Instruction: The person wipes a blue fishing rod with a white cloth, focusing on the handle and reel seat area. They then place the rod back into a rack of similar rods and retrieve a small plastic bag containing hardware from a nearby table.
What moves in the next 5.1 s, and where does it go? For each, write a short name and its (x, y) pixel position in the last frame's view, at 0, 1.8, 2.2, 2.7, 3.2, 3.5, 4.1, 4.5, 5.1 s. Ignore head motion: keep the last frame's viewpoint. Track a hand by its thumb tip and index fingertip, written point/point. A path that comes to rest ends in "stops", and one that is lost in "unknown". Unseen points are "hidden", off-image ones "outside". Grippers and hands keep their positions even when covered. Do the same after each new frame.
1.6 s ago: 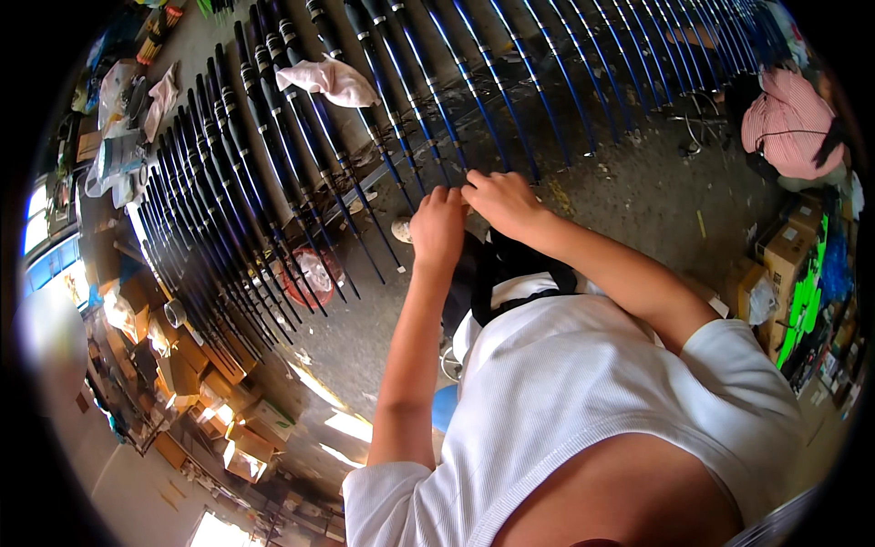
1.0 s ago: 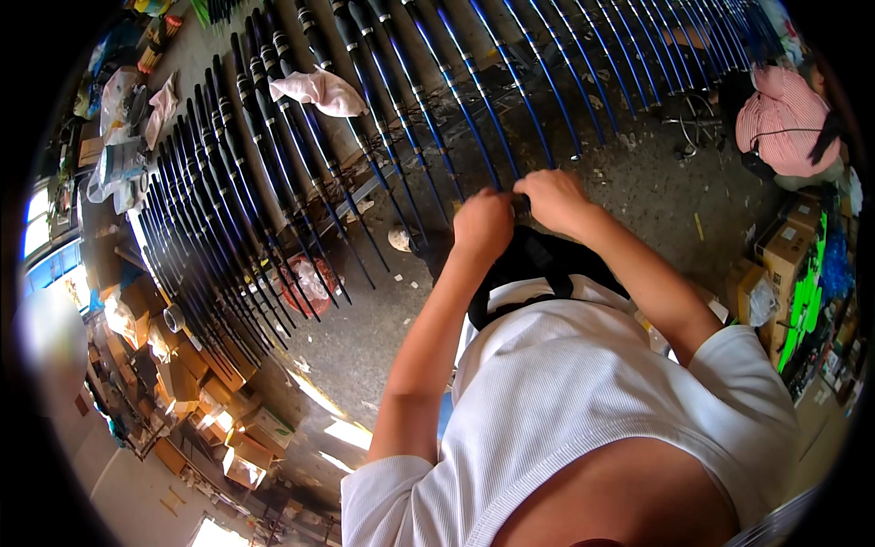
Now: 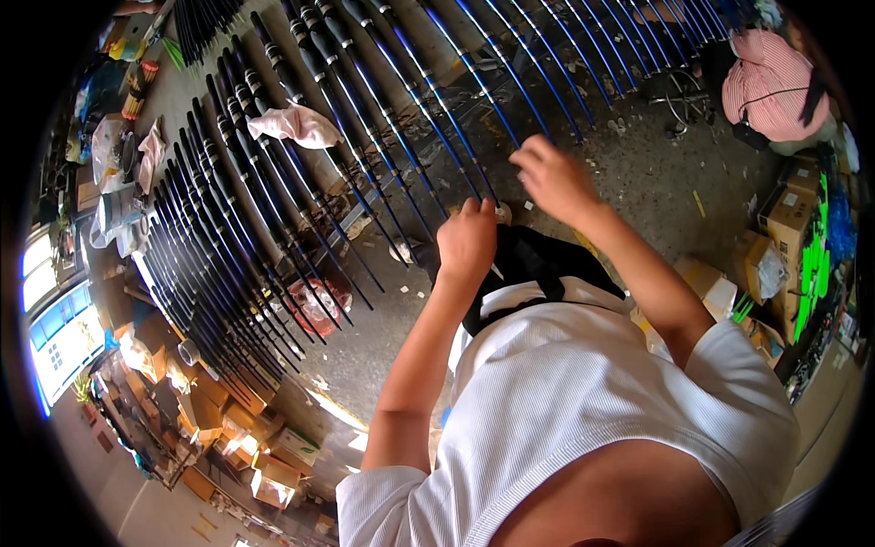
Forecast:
left hand: (488, 221)/(486, 208) (572, 158)/(568, 145) (585, 143)/(579, 143) (550, 97)/(541, 78) (571, 163)/(565, 134) (577, 144)/(571, 127) (580, 79)/(576, 63) (596, 122)/(590, 95) (625, 101)/(621, 86)
right hand: (526, 174)/(517, 159) (590, 122)/(579, 111) (583, 117)/(577, 110) (565, 82)/(549, 75) (591, 158)/(586, 149) (603, 109)/(597, 95) (593, 64)/(581, 58) (616, 132)/(602, 107) (643, 75)/(632, 67)

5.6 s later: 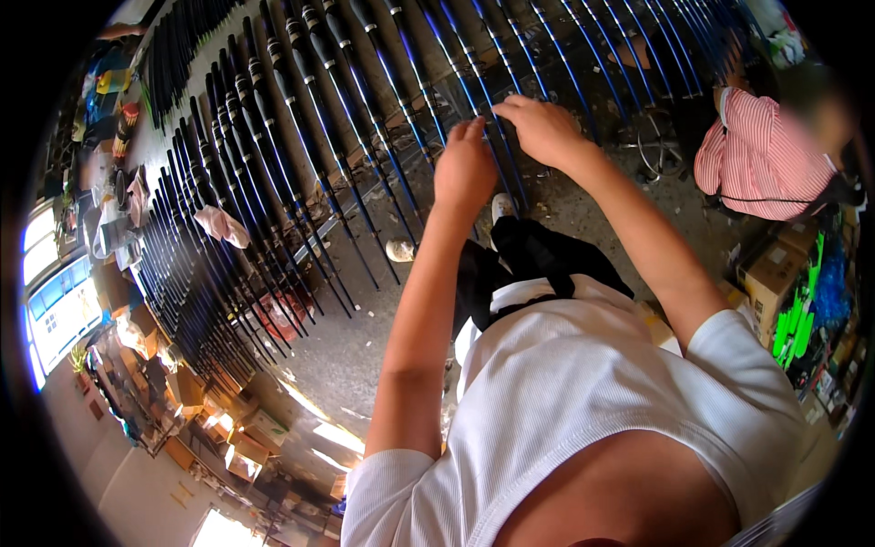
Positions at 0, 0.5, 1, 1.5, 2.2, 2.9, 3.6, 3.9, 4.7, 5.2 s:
left hand: (485, 147)/(482, 118) (510, 213)/(503, 190) (548, 188)/(555, 178) (548, 174)/(539, 140) (577, 167)/(572, 150) (594, 155)/(596, 144) (588, 176)/(583, 148) (593, 148)/(591, 136) (612, 98)/(605, 66) (605, 112)/(604, 106)
right hand: (520, 122)/(502, 111) (520, 193)/(514, 175) (575, 169)/(558, 163) (567, 165)/(555, 138) (619, 123)/(612, 106) (620, 142)/(602, 139) (603, 162)/(601, 145) (641, 101)/(636, 86) (642, 98)/(634, 73) (651, 110)/(645, 97)

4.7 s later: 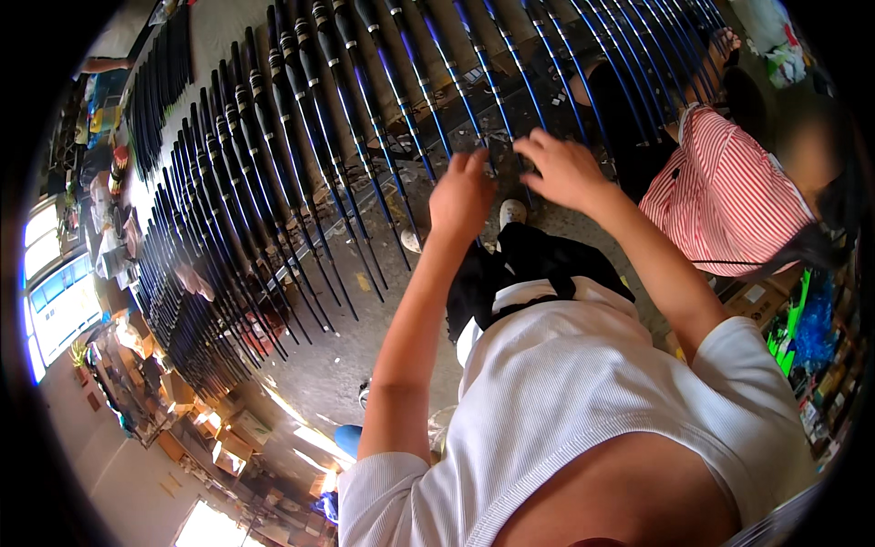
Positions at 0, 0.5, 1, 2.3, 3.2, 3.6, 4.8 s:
left hand: (489, 184)/(481, 148) (492, 193)/(492, 186) (557, 197)/(564, 185) (557, 219)/(557, 202) (488, 233)/(488, 223) (481, 240)/(481, 230) (478, 243)/(478, 233)
right hand: (528, 178)/(522, 148) (540, 190)/(534, 174) (587, 178)/(580, 179) (608, 164)/(599, 162) (640, 153)/(627, 152) (635, 121)/(620, 94) (650, 81)/(635, 70)

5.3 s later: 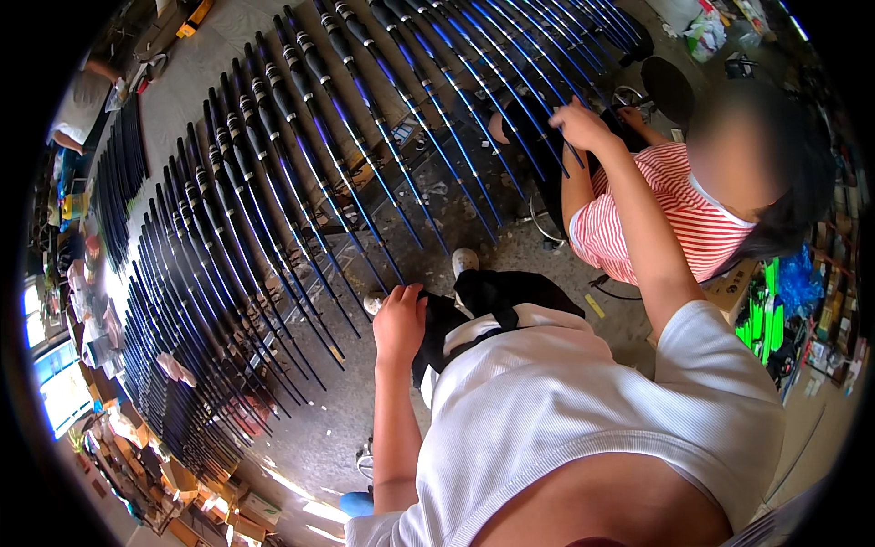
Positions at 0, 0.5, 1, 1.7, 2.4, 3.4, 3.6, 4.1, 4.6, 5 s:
left hand: (422, 300)/(419, 289) (420, 308)/(416, 295) (419, 328)/(414, 316) unknown
right hand: (564, 122)/(554, 120) (568, 154)/(561, 149) (542, 176)/(541, 164) (548, 146)/(535, 138) (528, 182)/(514, 171) (408, 401)/(404, 399) (390, 412)/(385, 412) (297, 463)/(296, 463) (286, 493)/(286, 492) (269, 513)/(268, 512)

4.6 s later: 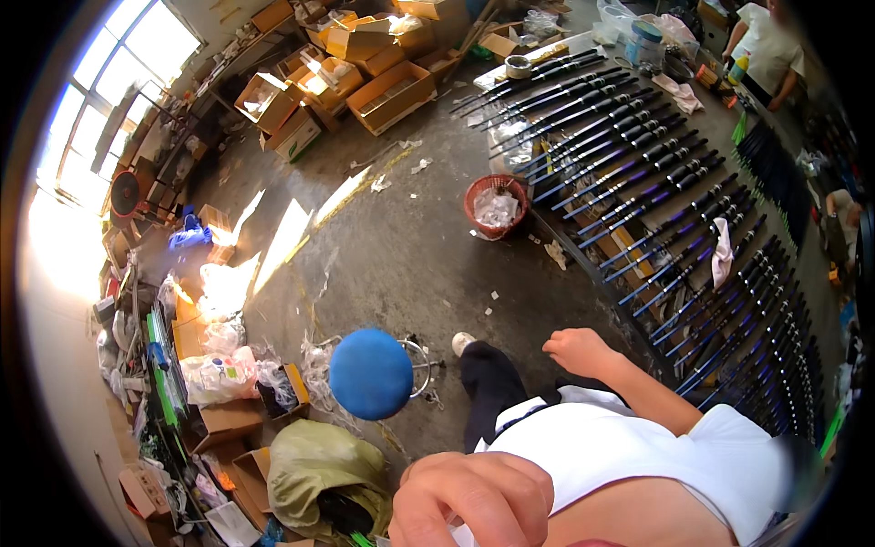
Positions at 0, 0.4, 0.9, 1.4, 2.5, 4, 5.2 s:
large translucent white plastic bag: (615, 22) (615, 22) (615, 22) (615, 22) (615, 22) (615, 22) (634, 34)
left hand: outside (172, 256)/(192, 218) (249, 68)/(257, 74) (282, 59)/(291, 61) (363, 35)/(362, 35) outside (618, 27)/(624, 30)
right hand: (552, 358)/(549, 355) (471, 272)/(468, 268) (432, 186)/(431, 185) (430, 135)/(434, 133) (407, 91)/(414, 97) (528, 38)/(531, 41) (623, 36)/(629, 37)

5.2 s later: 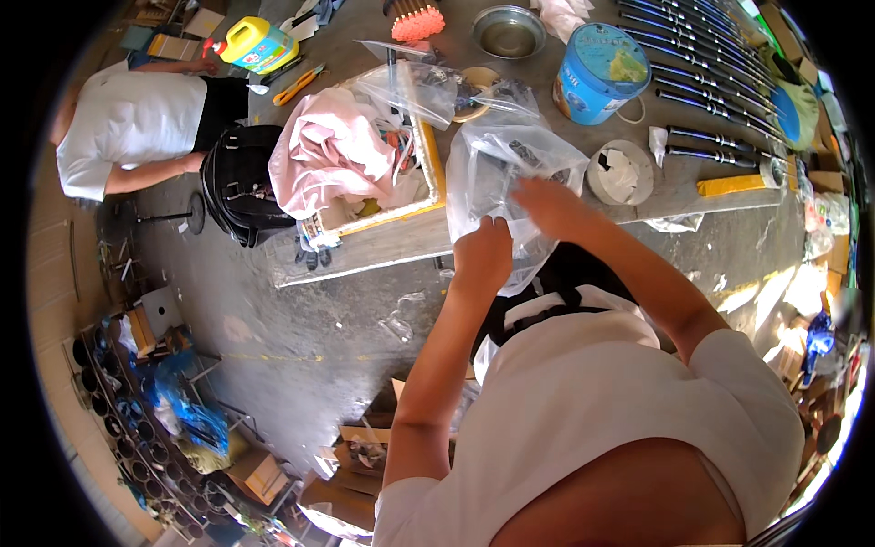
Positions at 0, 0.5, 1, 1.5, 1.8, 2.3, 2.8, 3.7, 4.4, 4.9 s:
large translucent white plastic bag: (509, 189) (510, 169) (513, 179) (512, 187) (508, 192) (542, 208) (542, 208) (542, 208) (512, 191) (498, 181)
small clear zip bag of dark hardware: hidden hidden hidden hidden (509, 205) (528, 185) (492, 183) (501, 245) (503, 197) (483, 173)
left hand: (505, 245)/(493, 231) (510, 177)/(504, 163) (505, 150)/(499, 141) (482, 179)/(489, 166) (479, 170)/(481, 145) (521, 206)/(488, 153) (494, 207)/(480, 194) (493, 290)/(476, 257) (485, 172)/(484, 163) (478, 157)/(468, 144)
right hand: (531, 205)/(519, 193) (546, 168)/(533, 142) (554, 185)/(547, 169) (540, 190)/(530, 169) (529, 201)/(523, 165) (512, 152)/(495, 175) (556, 122)/(521, 140) (551, 187)/(534, 189) (554, 194)/(551, 188) (545, 182)/(546, 181)

